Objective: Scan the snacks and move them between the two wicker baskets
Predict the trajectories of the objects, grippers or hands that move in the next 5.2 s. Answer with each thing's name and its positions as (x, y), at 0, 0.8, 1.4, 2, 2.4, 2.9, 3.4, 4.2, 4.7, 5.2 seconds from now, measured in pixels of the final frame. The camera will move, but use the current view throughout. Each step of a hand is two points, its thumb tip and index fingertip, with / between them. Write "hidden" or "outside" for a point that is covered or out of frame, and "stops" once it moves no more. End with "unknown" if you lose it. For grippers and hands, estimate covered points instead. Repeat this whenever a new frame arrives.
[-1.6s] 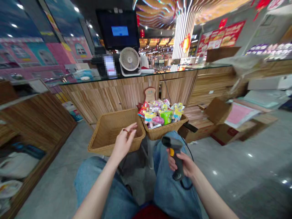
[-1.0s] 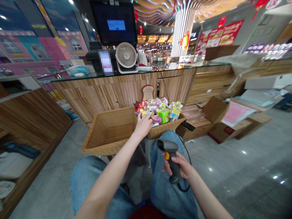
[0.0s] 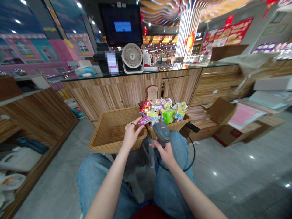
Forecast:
gray barcode scanner: (162, 133) (154, 137) (155, 137) (158, 137) (159, 136) (158, 137) (155, 137) stops
yellow cartoon-shaped candy pack: (153, 115) (153, 115) (153, 115) (153, 115) (153, 115) (144, 120) (139, 121) (137, 121) (136, 121) (129, 134)
left hand: (143, 125)/(142, 117) (138, 126)/(138, 118) (138, 126)/(137, 118) (142, 124)/(139, 118) (149, 120)/(147, 120) (137, 125)/(137, 122) (133, 123)/(132, 119) (131, 122)/(130, 119) (131, 122)/(129, 118) (127, 121)/(122, 115)
right hand: (154, 140)/(155, 141) (150, 145)/(152, 147) (151, 145)/(152, 145) (153, 143)/(156, 148) (154, 143)/(157, 149) (153, 143)/(156, 149) (151, 145)/(153, 147) stops

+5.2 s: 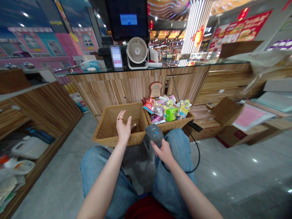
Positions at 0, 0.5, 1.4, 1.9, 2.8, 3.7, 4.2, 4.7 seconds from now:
gray barcode scanner: (155, 134) (157, 134) (166, 133) stops
white and pink candy tube: hidden (154, 115) (148, 119) (149, 121) (148, 120) hidden hidden hidden
red and white snack box: (149, 106) (149, 106) (149, 106) (149, 106) (149, 106) (149, 106) (153, 104) (146, 113)
left hand: (129, 117)/(125, 110) (157, 113)/(154, 107) (143, 123)/(146, 117) (145, 124)/(144, 118) (145, 123)/(144, 119) (153, 115)/(146, 104) (153, 112)/(148, 100) (142, 125)/(138, 108)
right hand: (151, 142)/(152, 142) (153, 140)/(154, 141) (161, 139)/(161, 140) stops

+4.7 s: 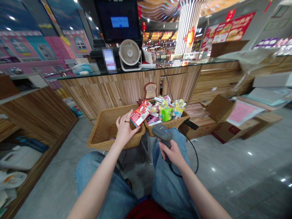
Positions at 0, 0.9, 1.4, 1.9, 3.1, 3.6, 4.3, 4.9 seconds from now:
red and white snack box: (140, 116) (141, 119) (134, 116) hidden hidden hidden hidden (120, 129)
red and white snack box: (147, 105) (147, 105) (147, 105) (147, 105) (138, 119) (139, 118) (134, 117) (126, 128)
left hand: (138, 127)/(133, 110) (137, 131)/(132, 113) (135, 126)/(126, 112) (138, 120)/(127, 108) (135, 130)/(131, 114) (135, 130)/(131, 114) (134, 128)/(127, 114) unknown

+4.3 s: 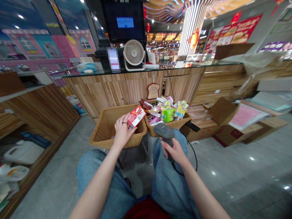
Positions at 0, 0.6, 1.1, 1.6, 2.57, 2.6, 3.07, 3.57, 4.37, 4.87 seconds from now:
red and white snack box: (136, 116) (129, 126) (129, 126) (129, 126) (129, 126) (129, 126) (129, 126) (129, 126) (129, 126) hidden
pink and yellow candy tube: hidden (155, 111) (155, 108) (151, 109) (141, 120) (141, 120) (141, 121) (138, 129) stops
dark red snack packet: (144, 104) (144, 104) (144, 104) (144, 104) (144, 104) (144, 104) (144, 104) (144, 104) (147, 105) (149, 114)
right hand: (161, 140)/(161, 141) (161, 141)/(160, 141) (165, 141)/(163, 141) (164, 140)/(163, 140) (161, 141)/(160, 142) (161, 141)/(160, 142) (161, 141)/(160, 142) (163, 142)/(163, 145) (161, 142)/(163, 146) (161, 142)/(161, 144)

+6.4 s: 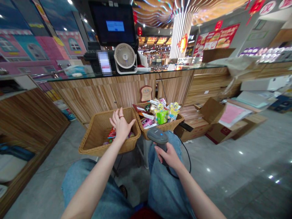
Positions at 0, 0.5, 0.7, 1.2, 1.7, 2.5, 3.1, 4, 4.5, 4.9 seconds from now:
dark red snack packet: (132, 125) (127, 128) (127, 128) hidden hidden hidden hidden hidden hidden hidden
dark red snack packet: (140, 110) (140, 110) (140, 109) (141, 109) (141, 120) (141, 120) (141, 120) (129, 129) stops
yellow cartoon-shaped candy pack: (159, 108) (159, 108) (159, 108) (159, 108) (159, 108) (159, 108) (159, 108) (159, 108) (155, 110) (143, 114)
left hand: (134, 118)/(122, 107) (143, 112)/(137, 101) (143, 112)/(137, 105) (143, 116)/(138, 103) (142, 129)/(138, 113) (141, 130)/(137, 112) (141, 130)/(138, 113) (152, 115)/(155, 106) (150, 114)/(153, 113) (137, 120)/(138, 117)

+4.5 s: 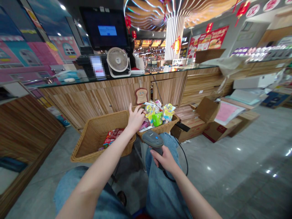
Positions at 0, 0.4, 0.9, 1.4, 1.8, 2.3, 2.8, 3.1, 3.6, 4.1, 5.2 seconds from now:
gray barcode scanner: (153, 141) (153, 141) (156, 136) (155, 137) (156, 137) (157, 139) (157, 139) (157, 139) (158, 139) (161, 139) (155, 138)
yellow cartoon-shaped candy pack: (150, 113) (138, 117) (133, 120) (135, 121) (134, 122) (132, 123) (129, 120) (120, 126) (104, 138) stops
yellow cartoon-shaped candy pack: (168, 113) (168, 113) (168, 113) (168, 113) (168, 113) (168, 113) (168, 113) (168, 113) (168, 113) (168, 113) (140, 122)
left hand: (145, 117)/(147, 115) (132, 124)/(133, 121) (130, 127)/(129, 125) (129, 122)/(128, 117) (130, 126)/(128, 119) (127, 128)/(126, 121) (125, 126)/(123, 119) (118, 124)/(110, 118) (151, 120)/(148, 111) (165, 119)/(162, 118) (133, 125)/(132, 122)
right hand: (150, 150)/(152, 152) (150, 150)/(151, 151) (152, 143)/(153, 144) (151, 145)/(151, 145) (152, 146)/(152, 146) (152, 146)/(152, 147) (152, 147)/(154, 152) (152, 147)/(155, 152) (154, 147)/(155, 153) (155, 147)/(156, 156) (150, 147)/(152, 148)

